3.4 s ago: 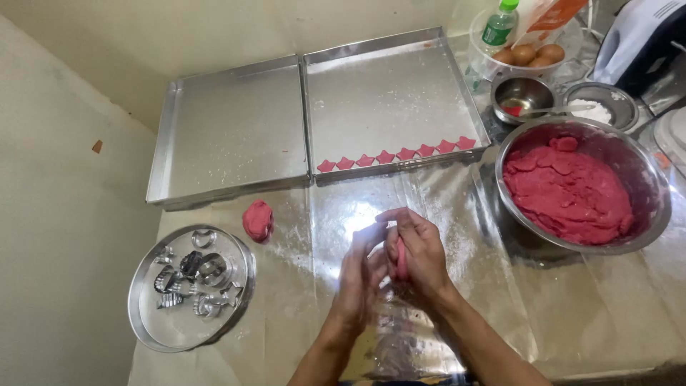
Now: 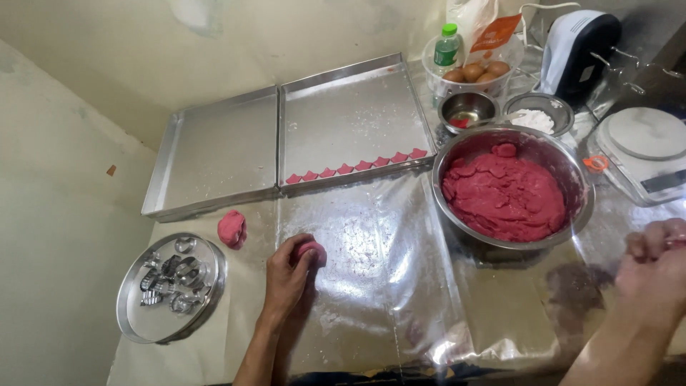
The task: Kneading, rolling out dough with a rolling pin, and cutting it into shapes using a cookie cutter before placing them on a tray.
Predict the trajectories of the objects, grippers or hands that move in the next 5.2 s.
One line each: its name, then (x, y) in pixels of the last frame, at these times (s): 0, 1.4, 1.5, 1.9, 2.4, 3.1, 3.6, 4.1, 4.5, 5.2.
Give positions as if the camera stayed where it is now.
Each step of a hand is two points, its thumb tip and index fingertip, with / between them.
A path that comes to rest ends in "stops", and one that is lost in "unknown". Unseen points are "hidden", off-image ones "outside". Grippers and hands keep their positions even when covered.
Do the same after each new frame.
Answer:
pink dough piece: (312, 253) (346, 270) (342, 267) (297, 277) (297, 277) (297, 277) (297, 277) (307, 271) (307, 261) (318, 252)
wooden rolling pin with blue floral handles: hidden (378, 207) (374, 209) (359, 262) (344, 281) (343, 256) (345, 296) (344, 251) (347, 269) (346, 237)
left hand: (311, 251)/(312, 237) (356, 272)/(348, 269) (353, 273)/(345, 267) (258, 268)/(255, 256) (259, 266)/(255, 279) (261, 249)/(258, 256) (261, 290)/(257, 297) (265, 245)/(262, 247) (264, 264)/(260, 260) (271, 233)/(267, 228)
right hand: (682, 228)/(684, 241) (425, 246)/(451, 283) (423, 245)/(451, 280) (405, 276)/(441, 287) (417, 255)/(446, 285) (412, 222)/(435, 246) (425, 272)/(432, 275) (420, 222)/(418, 214) (426, 247)/(424, 232) (422, 210)/(419, 203)

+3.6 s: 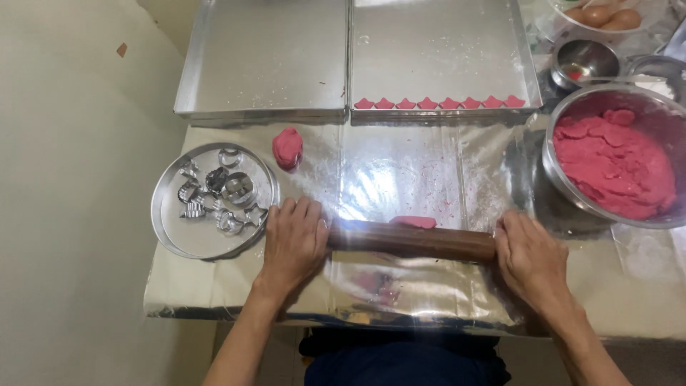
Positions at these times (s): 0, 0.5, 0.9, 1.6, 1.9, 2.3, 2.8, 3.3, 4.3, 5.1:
pink dough piece: (414, 224) (410, 211) (417, 200) (414, 191) (413, 203) (416, 229) (414, 177) (403, 235) (432, 222) (431, 216)
wooden rolling pin with blue floral handles: (413, 241) (413, 194) (414, 213) (412, 179) (413, 189) (413, 241) (411, 173) (414, 213) (412, 237) (413, 235)
left hand: (322, 221)/(314, 227) (324, 172)/(318, 173) (324, 193)/(318, 187) (327, 160)/(324, 153) (327, 169)/(324, 161) (323, 222)/(320, 208) (328, 154)/(325, 149) (323, 201)/(319, 195) (425, 228)/(426, 209) (423, 210)/(413, 214)
right hand: (500, 231)/(505, 234) (504, 177)/(501, 168) (502, 204)/(504, 189) (501, 164)/(501, 156) (504, 178)/(493, 157) (509, 247)/(501, 205) (489, 152)/(477, 144) (507, 207)/(490, 178) (495, 241)/(491, 232) (496, 234)/(492, 228)

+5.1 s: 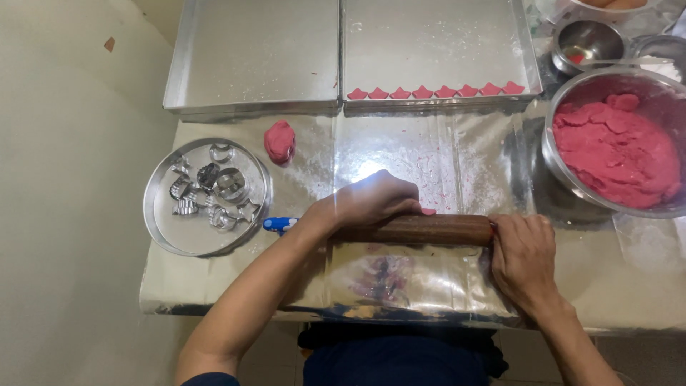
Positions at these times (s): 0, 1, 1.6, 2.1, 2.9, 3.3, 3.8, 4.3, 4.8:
pink dough piece: (427, 212) (419, 206) (397, 210) (409, 209) (409, 205) stops
wooden rolling pin with blue floral handles: (412, 229) (430, 238) (472, 299) (522, 289) (488, 219) (441, 215) (430, 221) (429, 191) (428, 180)
left hand: (420, 205)/(410, 209) (429, 191)/(409, 197) (399, 203)/(403, 196) (410, 223)/(393, 184) (405, 219)/(402, 201) (334, 257)/(330, 267) (322, 196)/(318, 198) (321, 154)/(326, 145) (324, 145)/(332, 128)
right hand: (496, 228)/(491, 221) (532, 233)/(530, 231) (621, 254)/(591, 278) (644, 229)/(611, 255) (595, 193)/(568, 228) (537, 189)/(545, 238) (526, 188)/(530, 230) (520, 153)/(516, 166) (518, 142)/(510, 145)

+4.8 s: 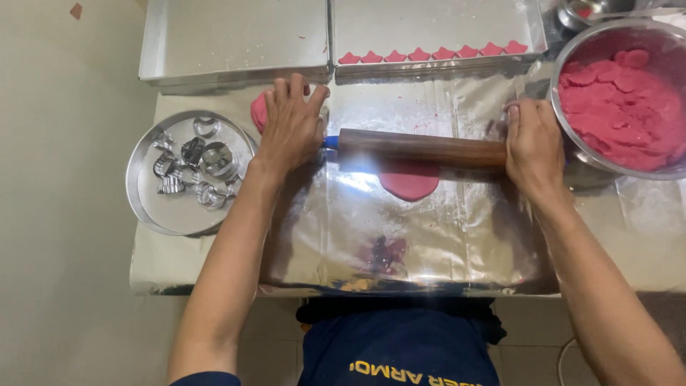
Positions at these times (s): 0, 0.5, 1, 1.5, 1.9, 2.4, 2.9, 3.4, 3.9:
pink dough piece: (409, 179) (409, 179) (409, 179) (411, 162) (406, 185) (410, 169) (404, 178) stops
wooden rolling pin with blue floral handles: (422, 150) (420, 187) (420, 174) (422, 150) (422, 168) (418, 169) (419, 170) (418, 185) (416, 182)
left hand: (312, 117)/(320, 97) (307, 166)/(314, 142) (313, 134)/(314, 126) (328, 104)/(326, 93) (328, 147)/(349, 118) (413, 215)/(423, 192) (362, 178)/(364, 174) (306, 169)/(302, 177) (306, 157)/(302, 157)
right hand: (517, 107)/(509, 111) (519, 170)/(509, 141) (524, 158)/(503, 132) (523, 124)/(505, 106) (515, 154)/(504, 128) (512, 142)/(501, 131) (514, 148)/(506, 141) (515, 181)/(509, 146) (522, 178)/(512, 140)

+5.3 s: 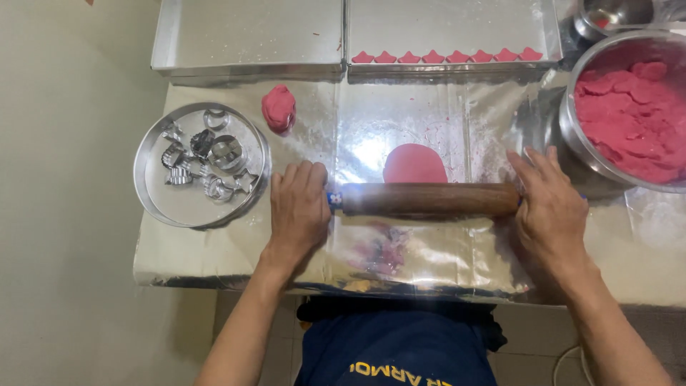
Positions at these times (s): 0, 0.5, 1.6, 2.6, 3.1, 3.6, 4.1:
wooden rolling pin with blue floral handles: (430, 198) (428, 161) (425, 207) (426, 157) (422, 186) (424, 196) (466, 111)
left hand: (315, 187)/(320, 189) (311, 130)/(317, 128) (310, 179)/(315, 180) (314, 126)/(324, 106) (307, 166)/(319, 143) (314, 164)/(315, 162) (335, 137)/(345, 142)
right hand: (536, 192)/(513, 155) (535, 147)/(506, 105) (533, 204)/(525, 157) (528, 136)/(525, 99) (525, 181)/(518, 143) (530, 186)/(519, 171) (565, 150)/(544, 150)

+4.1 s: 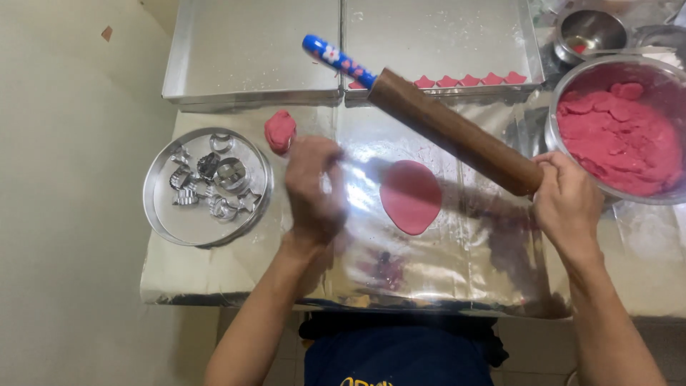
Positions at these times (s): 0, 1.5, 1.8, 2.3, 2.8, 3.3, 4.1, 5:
pink dough piece: (411, 197) (417, 202) (417, 207) (462, 196) (418, 190) (412, 189) stops
wooden rolling pin with blue floral handles: (457, 133) (490, 118) (507, 110) (514, 101) (476, 132) (445, 186) (423, 189) (421, 193)
left hand: (333, 161)/(342, 165) (399, 171)/(412, 173) (411, 186)/(426, 176) (484, 187)/(461, 192) (372, 180)/(381, 184) (282, 186)/(285, 183) (310, 164)/(327, 144) (321, 162)/(329, 138)
right hand: (552, 167)/(532, 168) (546, 178)/(531, 184) (544, 173)/(551, 192) (549, 172)/(555, 193) (554, 179)/(531, 174) (539, 187)/(517, 184) (515, 166)/(501, 149) (514, 179)/(506, 140)

